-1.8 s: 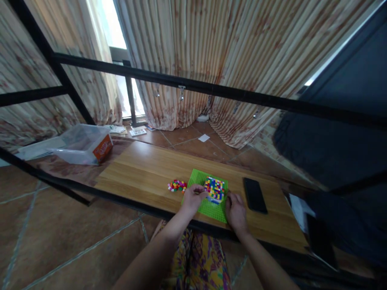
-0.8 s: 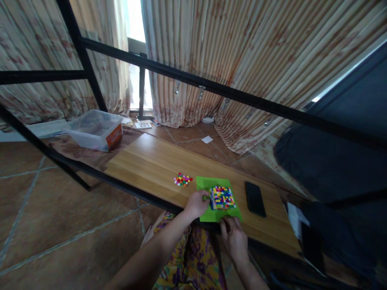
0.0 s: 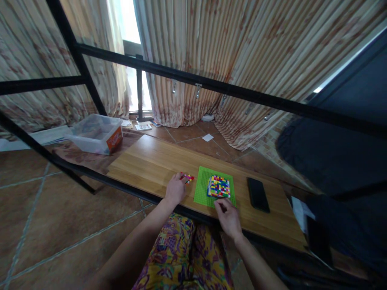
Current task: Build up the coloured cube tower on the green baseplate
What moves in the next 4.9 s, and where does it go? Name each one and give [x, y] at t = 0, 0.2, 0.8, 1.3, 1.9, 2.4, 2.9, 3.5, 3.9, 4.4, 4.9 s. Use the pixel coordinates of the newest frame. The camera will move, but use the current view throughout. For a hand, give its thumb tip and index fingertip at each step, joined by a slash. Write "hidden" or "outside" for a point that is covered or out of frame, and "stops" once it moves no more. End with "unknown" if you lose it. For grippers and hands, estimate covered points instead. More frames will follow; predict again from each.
small green cube: hidden hidden [189, 176] [197, 175] [214, 174] [215, 174] [212, 173] hidden hidden hidden hidden
small red cube: hidden hidden hidden hidden hidden hidden hidden hidden hidden [198, 176] [211, 176]
left hand: [184, 184]/[190, 179] [184, 183]/[189, 180] [188, 178]/[189, 178] [196, 177]/[198, 177] [212, 175]/[216, 176] [212, 175]/[216, 177] [208, 176]/[214, 171] [180, 181]/[184, 178] [194, 179]/[194, 179] [198, 178]/[200, 178] [209, 178]/[213, 175]
right hand: [217, 202]/[216, 206] [236, 197]/[235, 200] stops

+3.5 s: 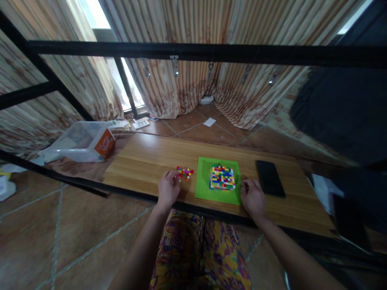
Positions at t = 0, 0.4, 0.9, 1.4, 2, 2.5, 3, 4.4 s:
small red cube: hidden hidden [197, 169] [211, 167] [217, 161] [220, 166] stops
left hand: [177, 178]/[181, 174] [192, 173]/[193, 173] [196, 172]/[200, 171] [209, 170]/[213, 166] [214, 162]/[220, 161] [217, 167]/[222, 166] [217, 166]/[221, 165] [194, 176]/[195, 172]

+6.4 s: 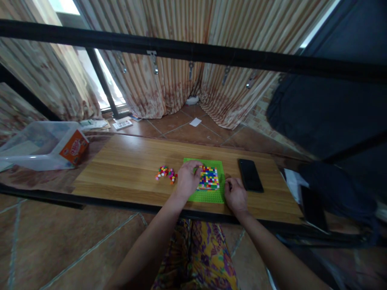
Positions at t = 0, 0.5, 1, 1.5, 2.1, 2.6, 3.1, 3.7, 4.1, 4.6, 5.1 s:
left hand: [198, 169]/[202, 167] [204, 167]/[207, 162] [205, 167]/[207, 170] [203, 169]/[209, 166] [204, 169]/[208, 164] [205, 164]/[209, 167] [205, 165]/[209, 168] [186, 167]/[191, 166] [168, 188]/[170, 185] [171, 184]/[173, 183] [189, 175]/[193, 177]

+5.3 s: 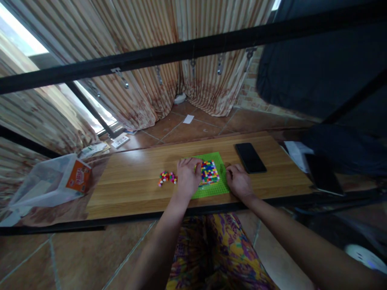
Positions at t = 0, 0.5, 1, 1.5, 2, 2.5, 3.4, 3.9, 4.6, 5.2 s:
small coloured cube: hidden hidden hidden hidden hidden hidden hidden hidden [175, 184] [211, 162]
left hand: [198, 166]/[203, 165] [201, 164]/[206, 159] [201, 164]/[207, 160] [200, 165]/[207, 161] [202, 158]/[206, 162] [203, 159]/[206, 160] [145, 181]/[146, 176] stops
right hand: [228, 172]/[226, 174] [228, 171]/[226, 174] [228, 171]/[226, 174] [228, 171]/[226, 174] [228, 171]/[226, 174] [228, 172]/[226, 174] [228, 172]/[227, 173] [180, 189]/[179, 188] [176, 185]/[174, 188] [210, 162]/[211, 163]

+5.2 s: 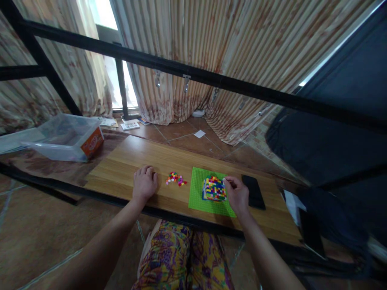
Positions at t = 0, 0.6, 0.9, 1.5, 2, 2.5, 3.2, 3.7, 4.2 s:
green baseplate with coloured cube tower: [212, 191] [212, 191] [212, 191] [212, 191] [212, 191] [212, 191] [210, 197] [210, 202] [210, 203]
small coloured cube: [224, 180] [217, 178] [217, 179] [219, 178] [217, 177] [216, 179] hidden hidden hidden
left hand: [155, 174]/[155, 170] [155, 174]/[154, 170] [155, 174]/[154, 170] [155, 174]/[155, 170] [155, 174]/[155, 170] [155, 174]/[155, 170] [158, 177]/[156, 169] [156, 182]/[154, 173] [155, 184]/[152, 174]
right hand: [224, 180]/[223, 181] [218, 179]/[215, 180] [217, 179]/[215, 179] [217, 176]/[215, 179] [216, 177]/[215, 178] [217, 178]/[214, 179] [227, 187]/[222, 189] [226, 197]/[222, 196] [228, 197]/[223, 198]

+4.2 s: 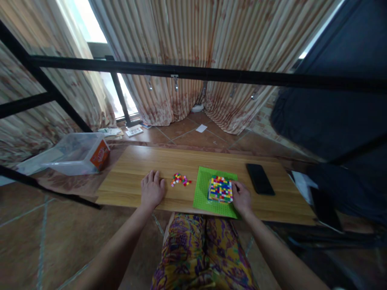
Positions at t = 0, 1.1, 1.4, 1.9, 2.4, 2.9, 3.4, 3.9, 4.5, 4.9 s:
small red cube: hidden hidden [190, 188] [225, 180] [228, 178] [224, 178] [224, 179] hidden hidden hidden
right hand: [232, 184]/[228, 186] [191, 183]/[186, 182] [191, 190]/[186, 190] [226, 185]/[222, 184] [229, 179]/[226, 179] [225, 179]/[223, 178] [224, 180]/[223, 179] [208, 181]/[204, 182] [186, 187]/[181, 188] [191, 185]/[188, 187]

